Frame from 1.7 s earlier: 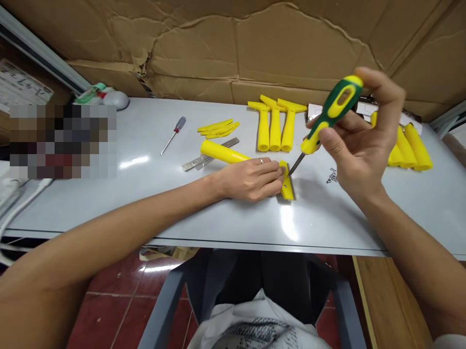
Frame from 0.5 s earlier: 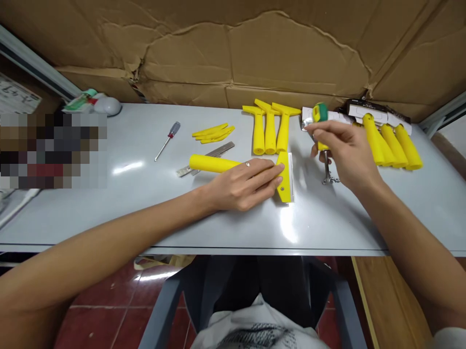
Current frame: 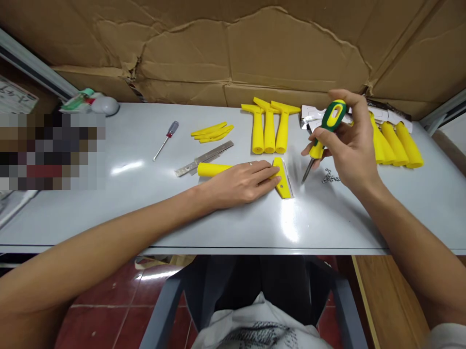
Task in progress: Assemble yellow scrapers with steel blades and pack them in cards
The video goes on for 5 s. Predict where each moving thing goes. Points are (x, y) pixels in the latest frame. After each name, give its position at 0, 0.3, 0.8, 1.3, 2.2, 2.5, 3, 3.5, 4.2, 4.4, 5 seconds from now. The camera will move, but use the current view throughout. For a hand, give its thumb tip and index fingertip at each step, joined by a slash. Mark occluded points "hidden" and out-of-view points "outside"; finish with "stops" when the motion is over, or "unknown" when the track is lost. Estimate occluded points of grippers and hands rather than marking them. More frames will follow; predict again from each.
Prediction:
green and yellow screwdriver: (324, 136) (326, 169) (312, 189) (329, 144) (313, 147) (299, 149) (303, 143) (300, 142) (304, 137) (303, 136) (307, 133)
left hand: (268, 183)/(278, 181) (267, 185)/(281, 183) (266, 181)/(280, 179) (269, 185)/(278, 183) (271, 184)/(278, 183) (272, 176)/(270, 173) (273, 175)/(259, 172) stops
right hand: (309, 133)/(328, 99) (295, 149)/(305, 147) (283, 155)/(298, 169) (315, 134)/(324, 114) (298, 152)/(322, 115) (304, 173)/(322, 114) (296, 180)/(332, 110) (275, 186)/(317, 113) (303, 168)/(326, 99) (297, 165)/(321, 100) (307, 160)/(327, 99)

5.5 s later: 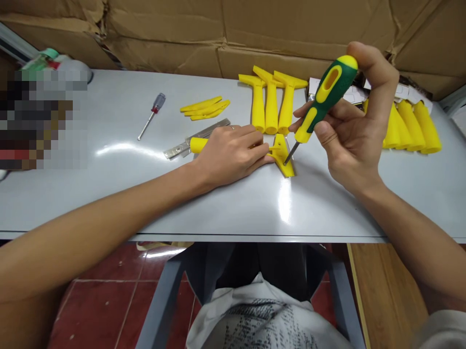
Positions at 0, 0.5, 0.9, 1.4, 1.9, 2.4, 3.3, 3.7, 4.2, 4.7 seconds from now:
green and yellow screwdriver: (321, 106) (320, 104) (317, 106) (321, 107) (340, 87) (320, 105) (321, 105) (322, 107) (323, 109) (325, 106)
right hand: (312, 140)/(352, 52) (310, 144)/(349, 56) (312, 148)/(343, 58) (285, 144)/(344, 70) (303, 138)/(391, 30) (308, 141)/(346, 54) (317, 143)/(346, 55) (305, 148)/(341, 67) (298, 143)/(348, 67) (314, 139)/(350, 54)

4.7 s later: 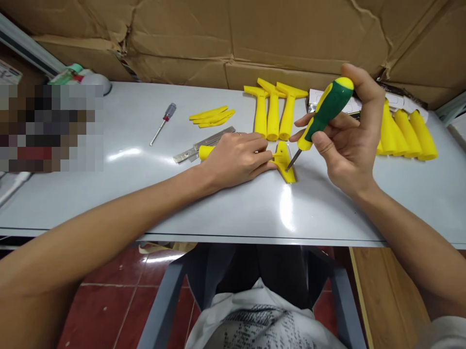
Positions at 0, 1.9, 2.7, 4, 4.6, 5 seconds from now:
small metal screw: hidden hidden hidden (338, 167) (301, 148) (290, 152)
left hand: (280, 169)/(261, 160) (278, 164)/(259, 162) (283, 174)/(274, 159) stops
right hand: (312, 146)/(342, 75) (305, 144)/(325, 72) (305, 151)/(297, 127) (342, 166)/(343, 170) (300, 152)/(304, 152) (292, 151)/(291, 150)

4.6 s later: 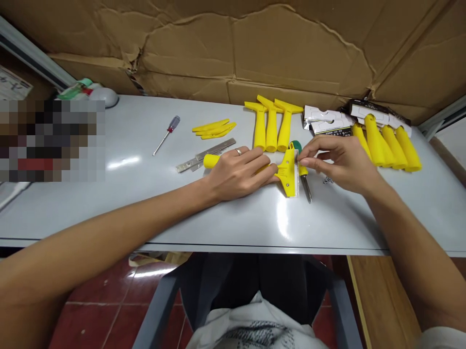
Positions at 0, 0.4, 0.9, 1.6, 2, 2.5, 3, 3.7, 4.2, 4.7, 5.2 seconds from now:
yellow scraper with steel blade: (255, 168) (252, 168) (254, 169) (257, 168) (254, 167) (255, 168) (252, 168) (253, 169) (257, 171) (264, 179) (267, 152)
small metal screw: (298, 161) (288, 164) hidden hidden (288, 158) (289, 161) hidden hidden hidden hidden hidden
left hand: (281, 181)/(270, 170) (279, 172)/(271, 172) (281, 177)/(275, 175) (278, 175)/(279, 170) (278, 171)/(275, 166) (277, 172)/(275, 168) (276, 173)/(277, 171) (277, 176)/(279, 173) (275, 180)/(285, 180) (276, 177)/(288, 175) (283, 163)/(271, 167)
right hand: (297, 165)/(300, 164) (289, 163)/(289, 162) (285, 169)/(290, 153) (284, 168)/(305, 171) (291, 160)/(293, 155) (293, 160)/(290, 160) (285, 166)/(298, 144) (286, 165)/(297, 147) (286, 165)/(296, 166) (290, 160)/(291, 167) (286, 171)/(288, 167)

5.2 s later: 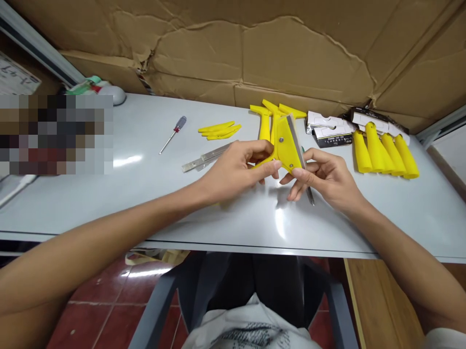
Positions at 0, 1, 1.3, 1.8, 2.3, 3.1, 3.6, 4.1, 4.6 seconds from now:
yellow scraper with steel blade: (273, 155) (250, 196) (251, 196) (250, 196) (248, 198) (250, 198) (251, 198) (255, 195) (270, 167)
small metal screw nut: hidden hidden (339, 183) (337, 158) (284, 181) (284, 180) (286, 182) hidden hidden
left hand: (289, 166)/(276, 169) (290, 187)/(276, 195) (290, 185)/(276, 194) (286, 182)/(275, 194) (281, 179)/(276, 192) (279, 177)/(278, 188) (281, 179)/(278, 188) (287, 181)/(277, 190) (282, 174)/(269, 186)
right hand: (292, 174)/(293, 170) (337, 163)/(339, 165) (343, 186)/(344, 182) (337, 162)/(337, 160) (285, 184)/(282, 181) (285, 183)/(284, 176) (284, 184)/(286, 181) (283, 192)/(290, 167) (280, 189)/(299, 185)

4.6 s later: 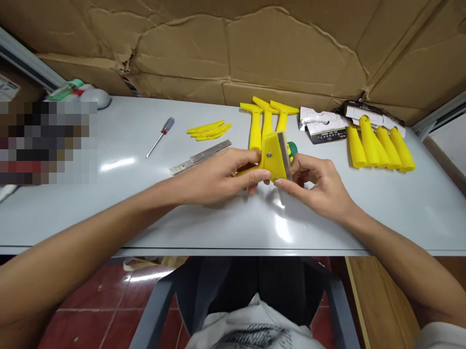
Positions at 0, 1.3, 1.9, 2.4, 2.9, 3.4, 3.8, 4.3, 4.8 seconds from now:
yellow scraper with steel blade: (258, 167) (240, 182) stops
green and yellow screwdriver: (296, 163) (296, 166) (306, 140) (305, 140) (305, 140) stops
left hand: (271, 174)/(259, 186) (263, 187)/(267, 189) (268, 191)/(266, 188) (268, 189)/(266, 186) (269, 189)/(266, 186) (268, 191)/(262, 190) stops
right hand: (269, 190)/(291, 184) (293, 168)/(289, 137) (296, 156)/(329, 98) (289, 164)/(330, 100) (288, 168)/(331, 100) (281, 182)/(332, 105) (298, 174)/(329, 97) (306, 175)/(331, 101) (299, 172)/(332, 112)

